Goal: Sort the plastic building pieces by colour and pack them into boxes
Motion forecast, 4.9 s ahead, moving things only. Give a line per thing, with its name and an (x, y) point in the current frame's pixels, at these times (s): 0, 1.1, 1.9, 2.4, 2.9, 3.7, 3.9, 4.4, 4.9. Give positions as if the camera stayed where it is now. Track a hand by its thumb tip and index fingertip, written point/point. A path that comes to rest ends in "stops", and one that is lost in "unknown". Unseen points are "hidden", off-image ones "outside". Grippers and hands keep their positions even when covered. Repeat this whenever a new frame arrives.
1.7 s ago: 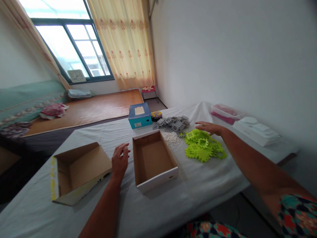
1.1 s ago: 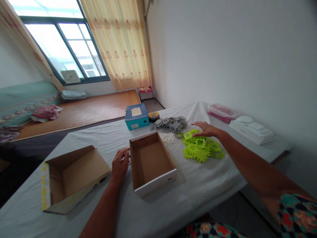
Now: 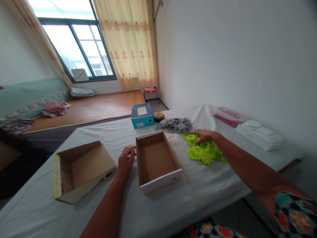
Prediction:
bunch of lime green gear pieces: (195, 139) (183, 131) (150, 170) stops
bunch of lime green gear pieces: hidden hidden (191, 139) (191, 139) (189, 138) (194, 136) (197, 131) (153, 148) (153, 156)
right hand: (196, 146)/(191, 135) (183, 142)/(173, 129) (189, 127)/(188, 126) (189, 142)/(187, 133) (188, 142)/(185, 134) (192, 139)/(189, 134) (193, 133)/(191, 129) (158, 140)/(149, 132) (170, 132)/(166, 134)

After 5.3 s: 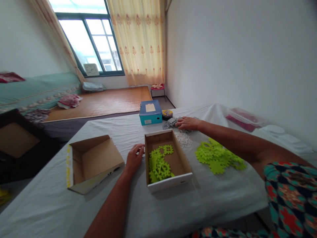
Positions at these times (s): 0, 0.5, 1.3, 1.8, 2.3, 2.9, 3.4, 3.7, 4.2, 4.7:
bunch of lime green gear pieces: (214, 161) (214, 161) (214, 161) (214, 161) (211, 151) (217, 147) (221, 140) (181, 139) (166, 154) (166, 154)
right hand: (182, 130)/(182, 132) (191, 116)/(191, 113) (187, 121)/(184, 115) (233, 165)/(226, 141) (204, 155)/(203, 144) (213, 149)/(211, 141) (219, 141)/(218, 133) (179, 145)/(177, 134) (195, 145)/(192, 130) (201, 154)/(197, 145)

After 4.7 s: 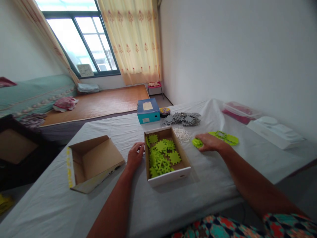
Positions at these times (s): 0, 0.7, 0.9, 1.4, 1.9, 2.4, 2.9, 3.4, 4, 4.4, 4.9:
bunch of lime green gear pieces: (199, 142) (201, 144) (203, 142) (164, 159) (164, 159) (164, 159) hidden hidden hidden hidden hidden
bunch of lime green gear pieces: (225, 138) (225, 138) (225, 138) (225, 138) (220, 140) (210, 138) (190, 131) (166, 158) (166, 158) hidden hidden
lime green gear piece: (229, 154) (229, 154) (229, 154) (229, 154) (229, 154) (229, 154) (229, 154) (229, 154) (216, 147) (168, 162) hidden
left hand: (144, 145)/(147, 145) (144, 146)/(147, 146) (144, 146)/(147, 146) (144, 146)/(147, 146) (144, 146)/(147, 145) (145, 146)/(147, 145) (145, 146)/(147, 146) (145, 146)/(147, 146) (145, 146)/(147, 146) (131, 148)/(132, 143) (76, 173)/(72, 174)
right hand: (199, 149)/(195, 140) (201, 149)/(200, 143) (203, 147)/(201, 140) (170, 156)/(164, 139) (216, 138)/(218, 131) (208, 139)/(207, 134) (188, 136)/(186, 130) (202, 138)/(201, 132) (210, 149)/(209, 145) (171, 171)/(165, 162) (176, 168)/(171, 166)

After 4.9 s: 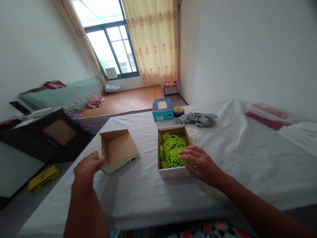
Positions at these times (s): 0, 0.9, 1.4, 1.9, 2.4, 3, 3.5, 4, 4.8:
white cardboard shoebox with brown interior: (176, 152) (176, 152) (179, 165) (197, 148) (267, 150) (243, 133) stops
yellow cartoon-printed shoebox lid: (117, 150) (177, 145) (177, 149) (194, 134) (281, 139) (264, 132) stops
blue box lid with white underside: (162, 105) (162, 105) (162, 105) (162, 105) (162, 105) (162, 105) (162, 105) (159, 106) (192, 121)
teal shoebox: (163, 115) (163, 115) (163, 115) (163, 115) (163, 115) (163, 115) (163, 115) (163, 115) (151, 124)
left hand: (104, 155)/(101, 155) (149, 151)/(153, 142) (162, 153)/(163, 148) (172, 150)/(171, 140) (170, 154)/(169, 148) (157, 132)/(157, 131) (150, 138)/(153, 135) (149, 138)/(152, 134) (141, 134)/(143, 127)
right hand: (185, 163)/(180, 160) (194, 139)/(189, 133) (194, 152)/(188, 141) (224, 140)/(214, 127) outside/(313, 145) (213, 134)/(208, 129) (167, 118)/(166, 114) (167, 111)/(165, 111) (219, 126)/(220, 133)

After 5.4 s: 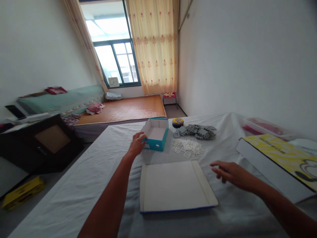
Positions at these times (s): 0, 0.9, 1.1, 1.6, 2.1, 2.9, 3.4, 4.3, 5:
teal shoebox: (155, 134) (160, 137) stops
bunch of grey gear pieces: (197, 132) (194, 132) (194, 132) (192, 129) (173, 117) (158, 140) (158, 140) hidden hidden
bunch of grey gear pieces: (182, 132) (182, 132) (182, 132) (182, 132) (182, 132) (182, 132) (182, 131) (158, 138) (158, 138)
left hand: (145, 142)/(148, 139) (150, 149)/(151, 144) stops
right hand: (214, 171)/(208, 169) (194, 135)/(186, 128) (195, 135)/(187, 128) (194, 132)/(188, 125) (171, 123)/(168, 113) (187, 136)/(178, 127) (186, 136)/(180, 129) (168, 126)/(168, 123) (176, 139)/(177, 135)

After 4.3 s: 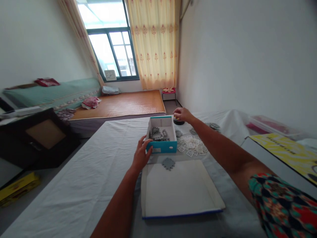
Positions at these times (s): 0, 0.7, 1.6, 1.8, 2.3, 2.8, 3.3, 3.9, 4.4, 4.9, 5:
few grey gear pieces: (179, 133) (179, 132) (185, 134) (186, 135) (186, 134) (161, 119) (166, 133) hidden hidden hidden hidden
bunch of grey gear pieces: (212, 127) (212, 127) (212, 127) (212, 127) (212, 127) (212, 127) (212, 127) (204, 130) stops
left hand: (152, 148)/(152, 141) (151, 148)/(152, 141) (151, 148)/(152, 142) (151, 148)/(152, 141) (151, 148)/(152, 142) (151, 148)/(152, 142) (151, 147)/(152, 141) (145, 143)/(146, 137) stops
right hand: (170, 123)/(170, 119) (178, 136)/(178, 132) (184, 136)/(183, 133) (184, 136)/(184, 134) (185, 136)/(185, 134) (167, 118)/(167, 115) (168, 163)/(166, 163) (205, 143)/(197, 127) (206, 137)/(199, 130) (208, 135)/(202, 129) (209, 135)/(203, 128)

